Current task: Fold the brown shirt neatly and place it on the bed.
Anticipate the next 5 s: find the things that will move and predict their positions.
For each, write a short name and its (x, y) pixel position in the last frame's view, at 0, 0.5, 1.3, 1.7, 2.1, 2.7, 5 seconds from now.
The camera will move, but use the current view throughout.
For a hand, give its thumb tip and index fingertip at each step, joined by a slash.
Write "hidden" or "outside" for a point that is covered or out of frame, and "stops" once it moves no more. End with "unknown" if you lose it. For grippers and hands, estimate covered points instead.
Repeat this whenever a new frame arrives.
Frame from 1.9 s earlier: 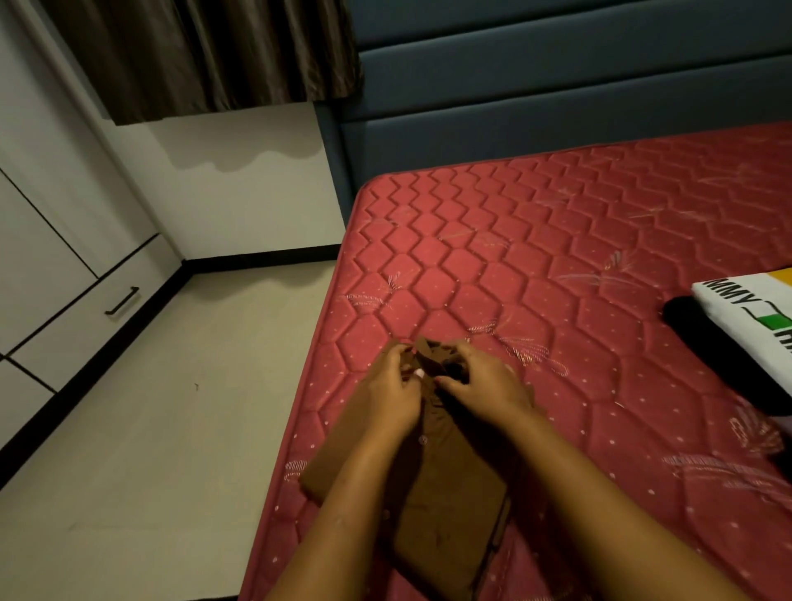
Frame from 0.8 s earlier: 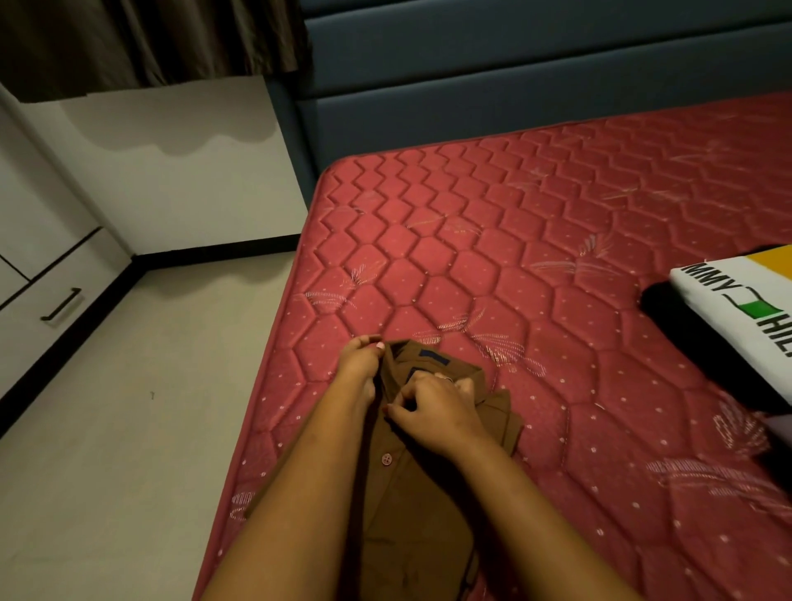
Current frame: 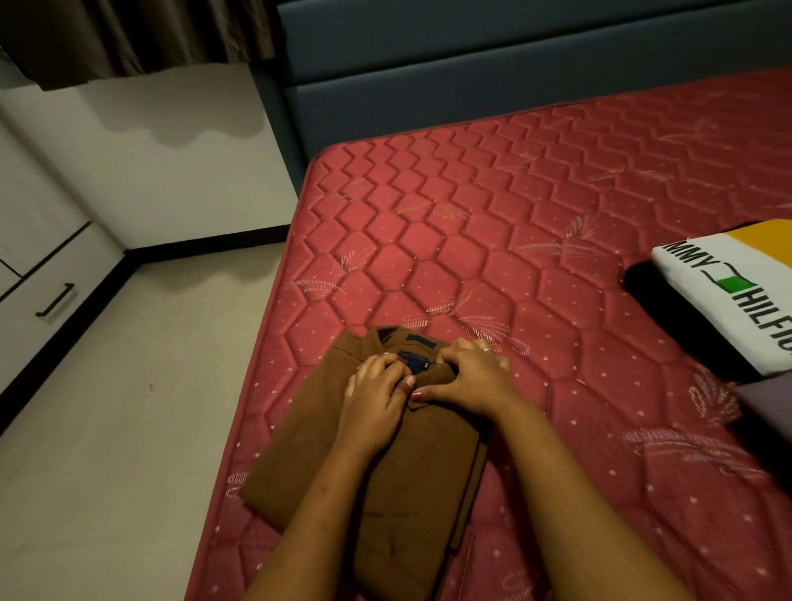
brown button-up shirt: (386, 456) (378, 467) outside outside outside outside (514, 256)
folded purple and navy shirts: (770, 406) (770, 406) (770, 406) (770, 406) outside outside (440, 328)
left hand: (415, 377)/(409, 374) (328, 414)/(287, 403) (725, 329)/(719, 282) outside outside outside (484, 349)/(527, 342)
right hand: (412, 392)/(441, 377) (425, 401)/(505, 362) outside outside outside outside (521, 343)/(507, 334)

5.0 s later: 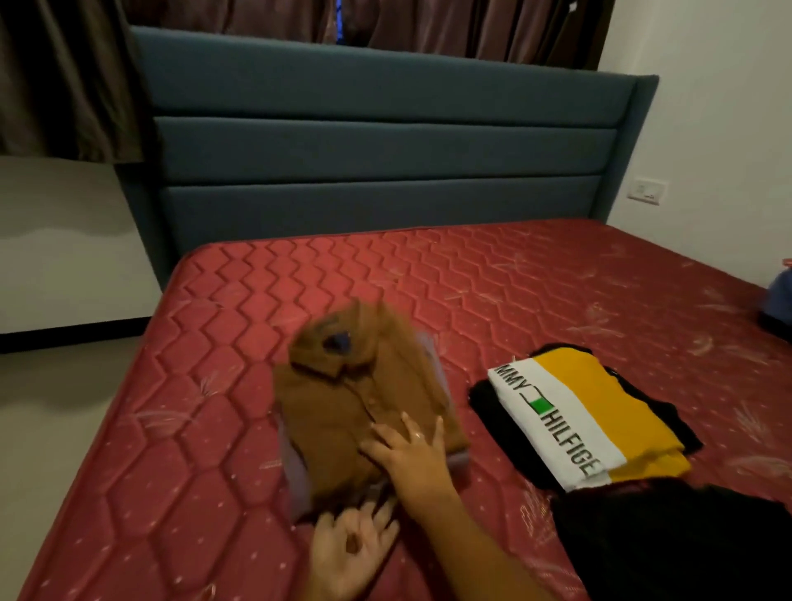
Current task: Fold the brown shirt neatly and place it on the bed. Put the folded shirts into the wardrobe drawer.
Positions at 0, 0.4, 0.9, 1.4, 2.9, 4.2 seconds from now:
brown button-up shirt: (365, 397) (372, 411) (379, 411) stops
left hand: (344, 486)/(384, 473) (290, 531)/(340, 517) outside outside unknown
right hand: (377, 478)/(367, 466) (390, 488)/(359, 444) (165, 568)/(130, 494) outside unknown

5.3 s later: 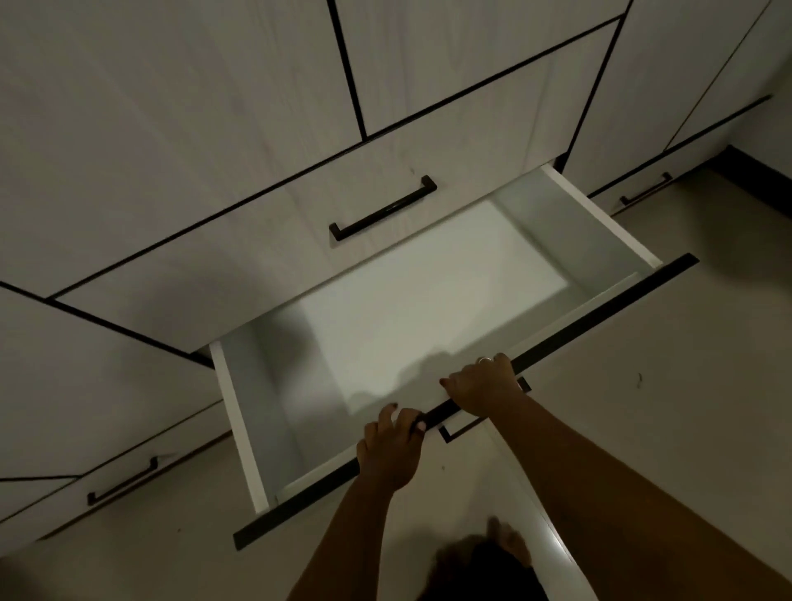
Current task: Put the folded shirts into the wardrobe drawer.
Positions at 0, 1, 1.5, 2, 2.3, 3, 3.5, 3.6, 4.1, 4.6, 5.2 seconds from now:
brown button-up shirt: hidden hidden hidden hidden hidden hidden hidden hidden outside outside (453, 375)
folded purple and navy shirts: hidden hidden hidden hidden hidden hidden outside outside outside outside (392, 454)
white wardrobe drawer: (433, 347) (449, 392) (455, 374) stops
left hand: (419, 422)/(416, 411) (482, 504)/(460, 482) (664, 505)/(636, 447) outside unknown
right hand: (449, 386)/(460, 382) (502, 464)/(505, 450) (725, 499)/(734, 429) outside unknown

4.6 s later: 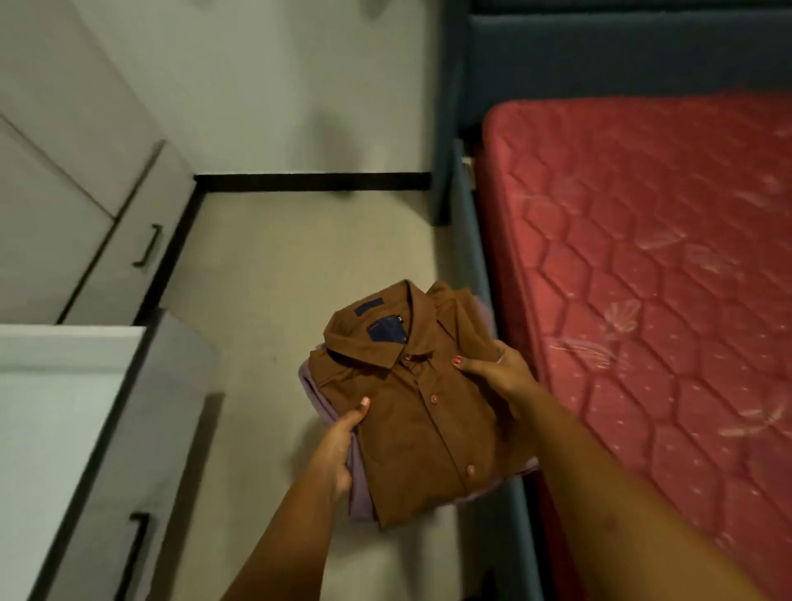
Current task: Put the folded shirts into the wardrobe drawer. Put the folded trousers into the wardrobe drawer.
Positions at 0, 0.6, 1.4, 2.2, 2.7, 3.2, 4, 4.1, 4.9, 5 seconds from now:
brown button-up shirt: (418, 403) outside outside outside outside hidden hidden hidden hidden hidden
folded purple and navy shirts: (359, 483) outside outside hidden hidden hidden hidden hidden hidden hidden
left hand: (374, 401)/(383, 407) outside outside outside outside outside outside outside outside outside
right hand: (448, 362)/(465, 349) outside outside outside outside outside outside outside outside outside

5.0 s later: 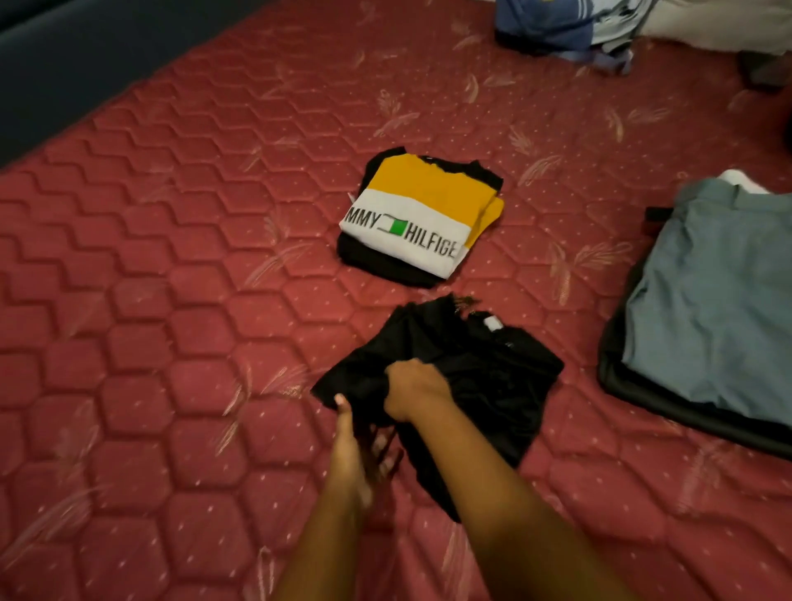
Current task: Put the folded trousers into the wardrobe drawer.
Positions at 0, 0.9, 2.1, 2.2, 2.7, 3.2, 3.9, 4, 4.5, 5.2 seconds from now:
folded black shorts: (452, 384) (339, 526) (206, 479) stops
stack of T-shirts with yellow and white Tommy Hilfiger top: (418, 217) (418, 217) (415, 209) (415, 209) (388, 305) (389, 352) stops
stack of folded trousers with grey-blue top: (715, 304) (715, 304) (715, 304) (715, 304) (715, 304) (715, 304) (764, 326) (745, 368) (659, 568) outside
left hand: (348, 396)/(378, 401) (275, 517)/(293, 511) (325, 383)/(281, 354) (323, 382)/(279, 353) (340, 372)/(320, 354) (524, 419)/(485, 375) (486, 415)/(486, 417) (483, 417)/(490, 422) (536, 509)/(508, 470) (502, 559)/(481, 535)
right hand: (395, 397)/(395, 384) (345, 461)/(373, 390) (411, 253)/(394, 220) (406, 249)/(392, 222) (376, 359)/(365, 341) (590, 374)/(586, 320) (619, 370)/(598, 339) (584, 396)/(560, 371) (534, 555)/(517, 527) (585, 522)/(581, 488)

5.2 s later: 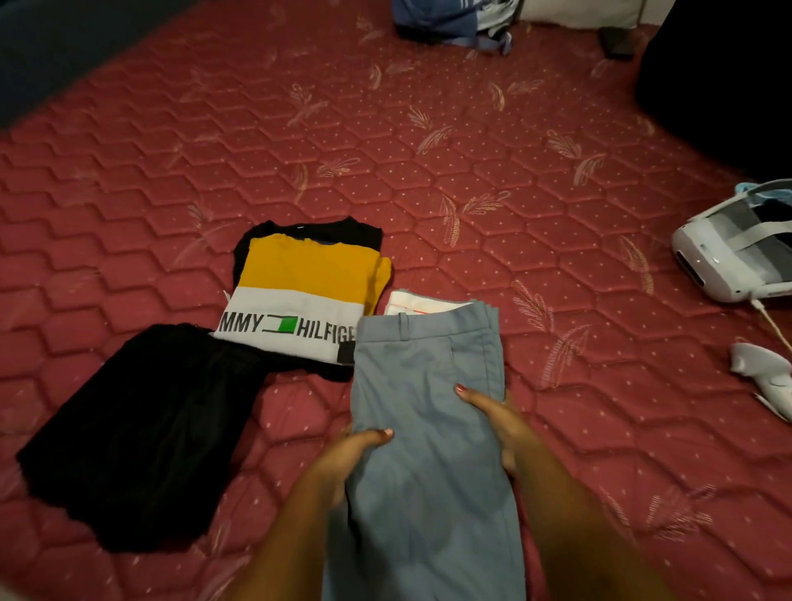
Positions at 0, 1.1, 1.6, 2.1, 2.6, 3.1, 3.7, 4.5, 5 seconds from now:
stack of folded trousers with grey-blue top: (427, 452) outside hidden hidden hidden hidden hidden hidden hidden
left hand: (394, 432)/(385, 426) outside unknown
right hand: (450, 389)/(466, 380) outside unknown

